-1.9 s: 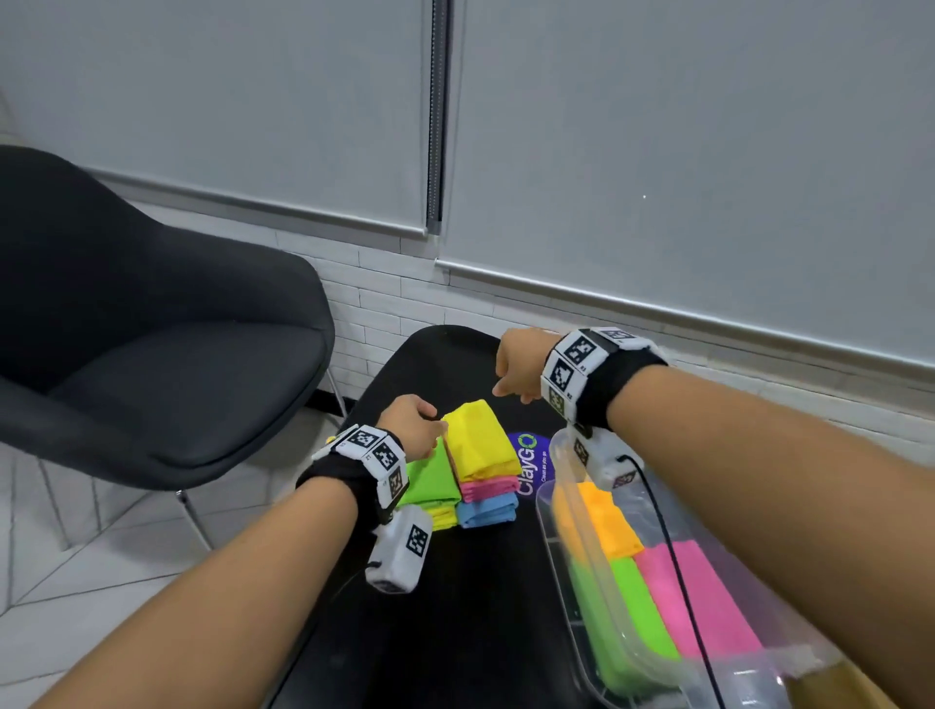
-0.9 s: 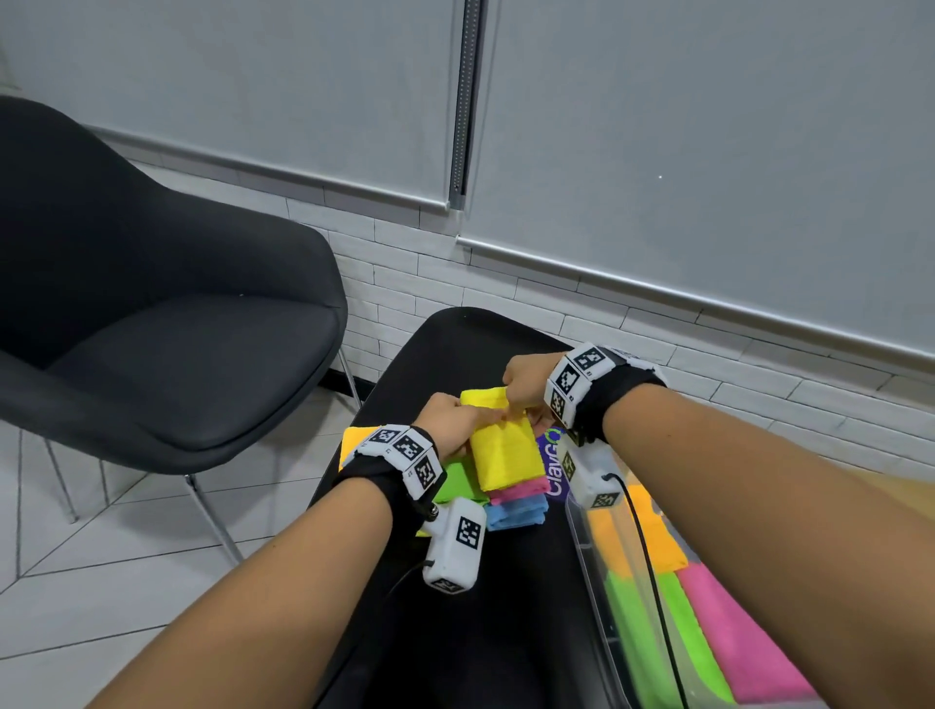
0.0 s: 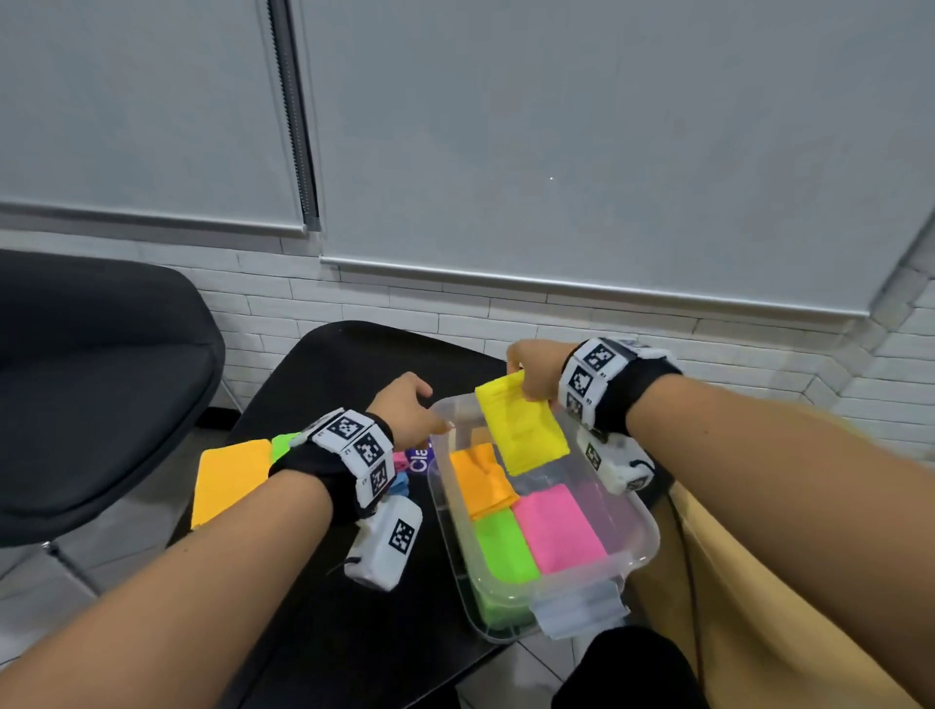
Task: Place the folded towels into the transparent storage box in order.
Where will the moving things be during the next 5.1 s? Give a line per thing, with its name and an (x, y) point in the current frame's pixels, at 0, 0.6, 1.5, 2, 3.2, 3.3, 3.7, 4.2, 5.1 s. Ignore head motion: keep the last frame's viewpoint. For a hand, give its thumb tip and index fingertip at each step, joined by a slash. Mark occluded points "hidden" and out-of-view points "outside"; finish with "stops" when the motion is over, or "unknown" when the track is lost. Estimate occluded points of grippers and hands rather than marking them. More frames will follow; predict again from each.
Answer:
yellow folded towel: (520, 422) (516, 448) (525, 464) (525, 475) (519, 480) (512, 473) stops
orange folded towel: (231, 479) (231, 479) (231, 479) (231, 479) (231, 479) (231, 479) (231, 479) (231, 479) (250, 485)
left hand: (448, 428)/(433, 395) (436, 441)/(429, 409) (439, 443)/(433, 409) (433, 446)/(433, 428) (437, 444)/(432, 422) (435, 444)/(433, 422) (432, 437)/(422, 419) (197, 475)/(189, 475) (229, 487)/(213, 494)
right hand: (540, 379)/(529, 370) (529, 406)/(520, 407) (529, 435)/(494, 430) (519, 462)/(511, 447) (504, 498)/(502, 462) (507, 501)/(500, 466) (511, 486)/(499, 452) (358, 390)/(369, 377) (314, 490)/(304, 487)

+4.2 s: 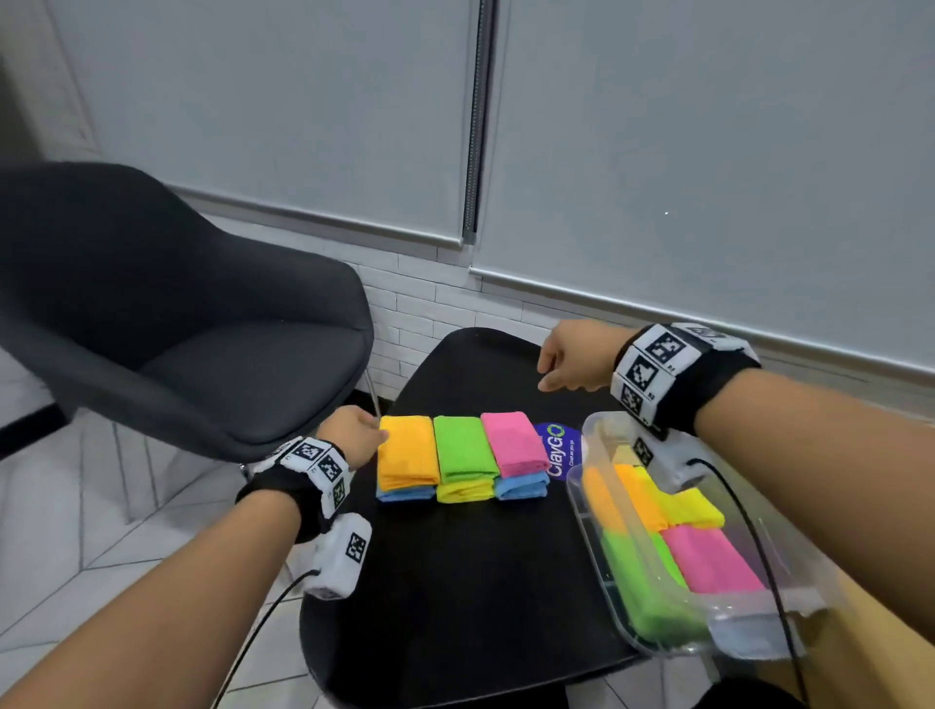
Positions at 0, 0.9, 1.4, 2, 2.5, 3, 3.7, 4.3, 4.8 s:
orange folded towel: (408, 452) (408, 453) (390, 436) (574, 361) (689, 474) (666, 533) (666, 544) stops
left hand: (388, 433)/(378, 432) (397, 450)/(383, 453) (379, 436)/(372, 430) (561, 373)/(562, 362) (655, 432)/(630, 417) (616, 485)/(612, 457) stops
right hand: (540, 385)/(546, 376) (463, 469)/(451, 466) (470, 471)/(449, 466) (590, 358)/(602, 324) (711, 473)/(703, 433) (686, 529)/(664, 480) (684, 559)/(666, 509) (699, 595)/(624, 541) (718, 584)/(662, 582)

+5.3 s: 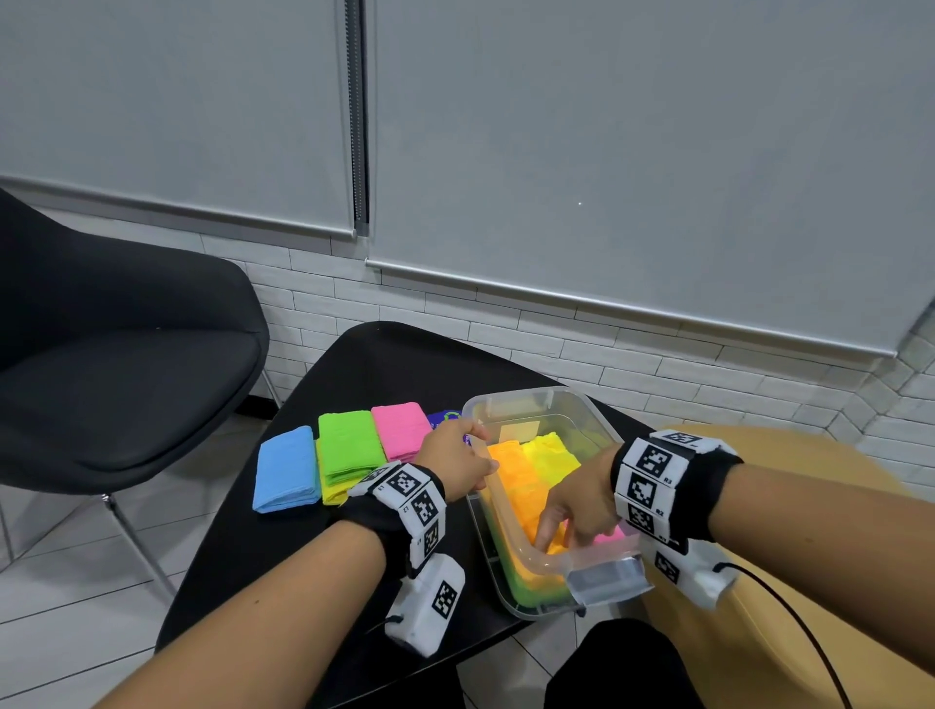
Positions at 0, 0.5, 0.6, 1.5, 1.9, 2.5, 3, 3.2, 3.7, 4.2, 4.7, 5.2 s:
green folded towel: (351, 443) (351, 443) (351, 443) (349, 441) (335, 422) (532, 380) (607, 488) (596, 502) (596, 503) (604, 512) (598, 521) (592, 516)
left hand: (491, 466)/(488, 438) (381, 434)/(378, 417) (341, 433)/(335, 421) (344, 443)/(320, 448) (330, 426)/(315, 425) (510, 389)/(500, 368) (499, 456)/(500, 429) (493, 459)/(493, 436) stops
right hand: (577, 540)/(534, 554) (486, 380)/(473, 396) (434, 359)/(429, 372) (382, 443)/(380, 444) (387, 419)/(373, 424) (537, 363)/(504, 333) (609, 451)/(575, 433) (596, 466)/(570, 449) (586, 470)/(561, 444) (599, 510)/(564, 481) (607, 540)/(587, 508) (606, 537)/(585, 506)

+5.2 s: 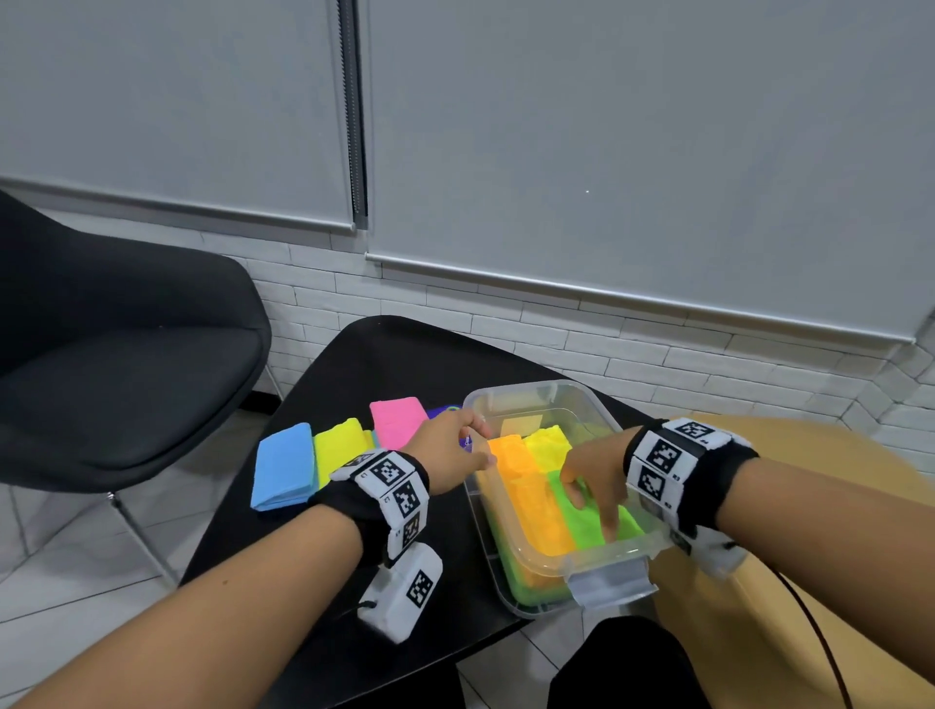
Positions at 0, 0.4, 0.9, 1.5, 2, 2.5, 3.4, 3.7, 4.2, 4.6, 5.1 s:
pink folded towel: (397, 421) (397, 421) (397, 421) (388, 419) (450, 352) (525, 414) (509, 445) (510, 444) (510, 452) (510, 464) (508, 465)
left hand: (492, 456)/(492, 436) (403, 424)/(408, 410) (350, 444)/(354, 433) (380, 434)/(371, 415) (436, 365)/(412, 311) (506, 417)/(523, 375) (489, 429)/(463, 388) (489, 427)/(464, 385) (490, 430)/(467, 397) stops
right hand: (608, 534)/(587, 502) (514, 395)/(525, 386) (404, 384)/(407, 389) (406, 414)/(410, 398) (476, 354)/(473, 330) (547, 423)/(541, 418) (517, 446)/(525, 448) (520, 432)/(509, 405) (526, 474)/(488, 437) (523, 480)/(500, 456) (522, 484)/(498, 460)

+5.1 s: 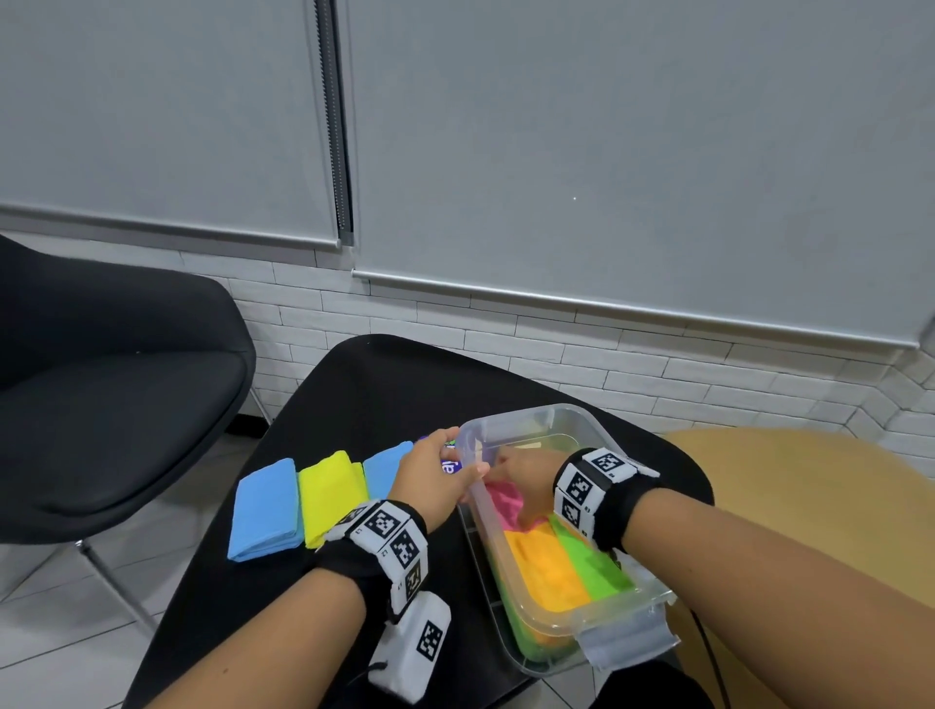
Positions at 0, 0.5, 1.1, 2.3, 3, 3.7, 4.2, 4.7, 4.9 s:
blue folded towel: (266, 509) (266, 509) (266, 509) (230, 478) (528, 406) (547, 465) (557, 478) (554, 486) (547, 490)
left hand: (482, 462)/(463, 429) (404, 443)/(378, 410) (208, 518)/(192, 500) (224, 471)/(219, 466) (514, 420)/(488, 399) (493, 468)/(480, 444) stops
right hand: (525, 523)/(497, 495) (515, 420)/(501, 386) (308, 469)/(310, 443) (278, 515)/(275, 495) (559, 402)/(565, 379) (572, 463)/(568, 447) (564, 478)/(526, 440) (563, 487)/(538, 458) (545, 461)/(540, 475)

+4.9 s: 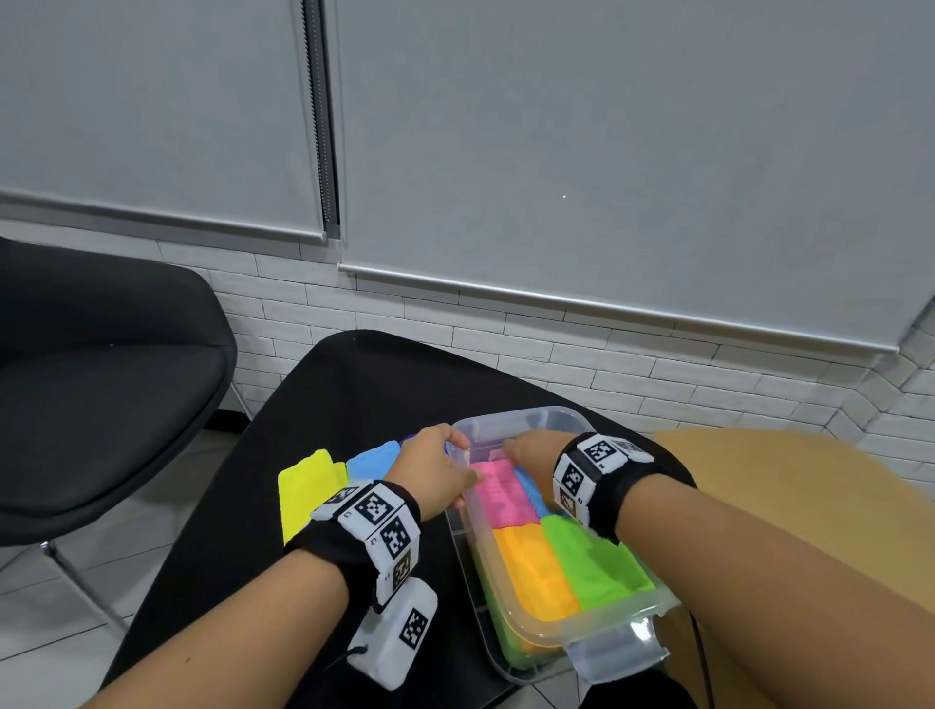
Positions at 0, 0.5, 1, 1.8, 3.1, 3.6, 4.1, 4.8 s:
blue folded towel: (533, 491) (535, 486) (557, 480) stops
yellow folded towel: (310, 491) (310, 491) (310, 491) (310, 491) (326, 427) (547, 499) (541, 561) (530, 571)
left hand: (478, 470)/(468, 444) (469, 467)/(468, 446) (348, 464)/(346, 441) (285, 506)/(268, 494) (327, 424)/(312, 409) (527, 478)/(510, 493) (524, 536)/(489, 532) (469, 520)/(470, 499)
right hand: (532, 462)/(527, 477) (549, 480)/(533, 470) (494, 430)/(478, 393) (354, 520)/(347, 510) (332, 414)/(367, 386) (556, 485)/(572, 458) (551, 559)/(570, 544) (546, 617)/(504, 528)

